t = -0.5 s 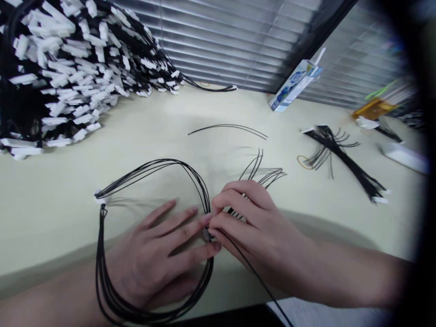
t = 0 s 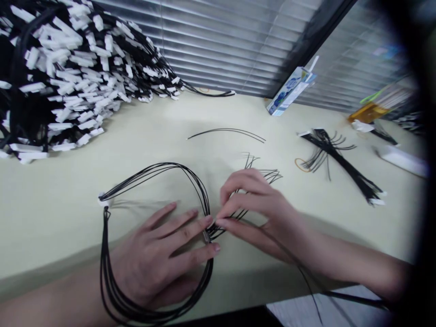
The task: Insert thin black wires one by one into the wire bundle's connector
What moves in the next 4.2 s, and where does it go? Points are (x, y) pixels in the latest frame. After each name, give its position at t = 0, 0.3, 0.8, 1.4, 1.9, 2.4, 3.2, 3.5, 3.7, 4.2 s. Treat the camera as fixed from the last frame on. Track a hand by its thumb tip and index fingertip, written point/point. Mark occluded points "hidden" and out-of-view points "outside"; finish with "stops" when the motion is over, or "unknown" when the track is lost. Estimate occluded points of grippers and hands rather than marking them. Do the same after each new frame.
thin black wire: (286, 253) (330, 284) stops
thin black wire: (227, 128) (227, 128) (227, 128) (211, 101) (247, 173) (252, 179) (271, 259) (275, 261) (273, 263) (262, 269)
left hand: (195, 268)/(217, 249) (198, 269)/(218, 248) (197, 264)/(218, 247) (191, 256)/(217, 248) (193, 258)/(219, 249) (192, 260)/(218, 249) (195, 262)/(216, 249) (200, 269)/(216, 250) (194, 267)/(216, 249) (198, 267)/(216, 250)
right hand: (223, 223)/(222, 222) (285, 147)/(276, 152) (262, 140)/(266, 138) (249, 136)/(236, 134) (213, 231)/(211, 230) (216, 227)/(213, 227) (216, 230)/(220, 229) stops

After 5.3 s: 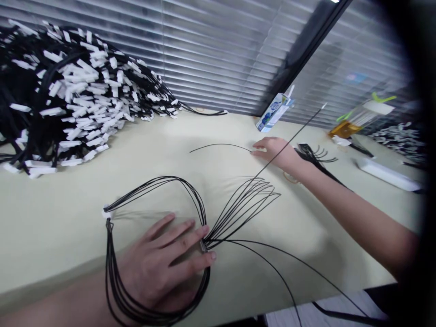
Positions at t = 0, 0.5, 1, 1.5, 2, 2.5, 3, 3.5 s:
thin black wire: (223, 144) (219, 135) (225, 152) (238, 187) (243, 204) (265, 236) (272, 257) (283, 266)
left hand: (194, 274)/(213, 257) (195, 277)/(214, 257) (195, 276)/(214, 257) (197, 278)/(214, 259) stops

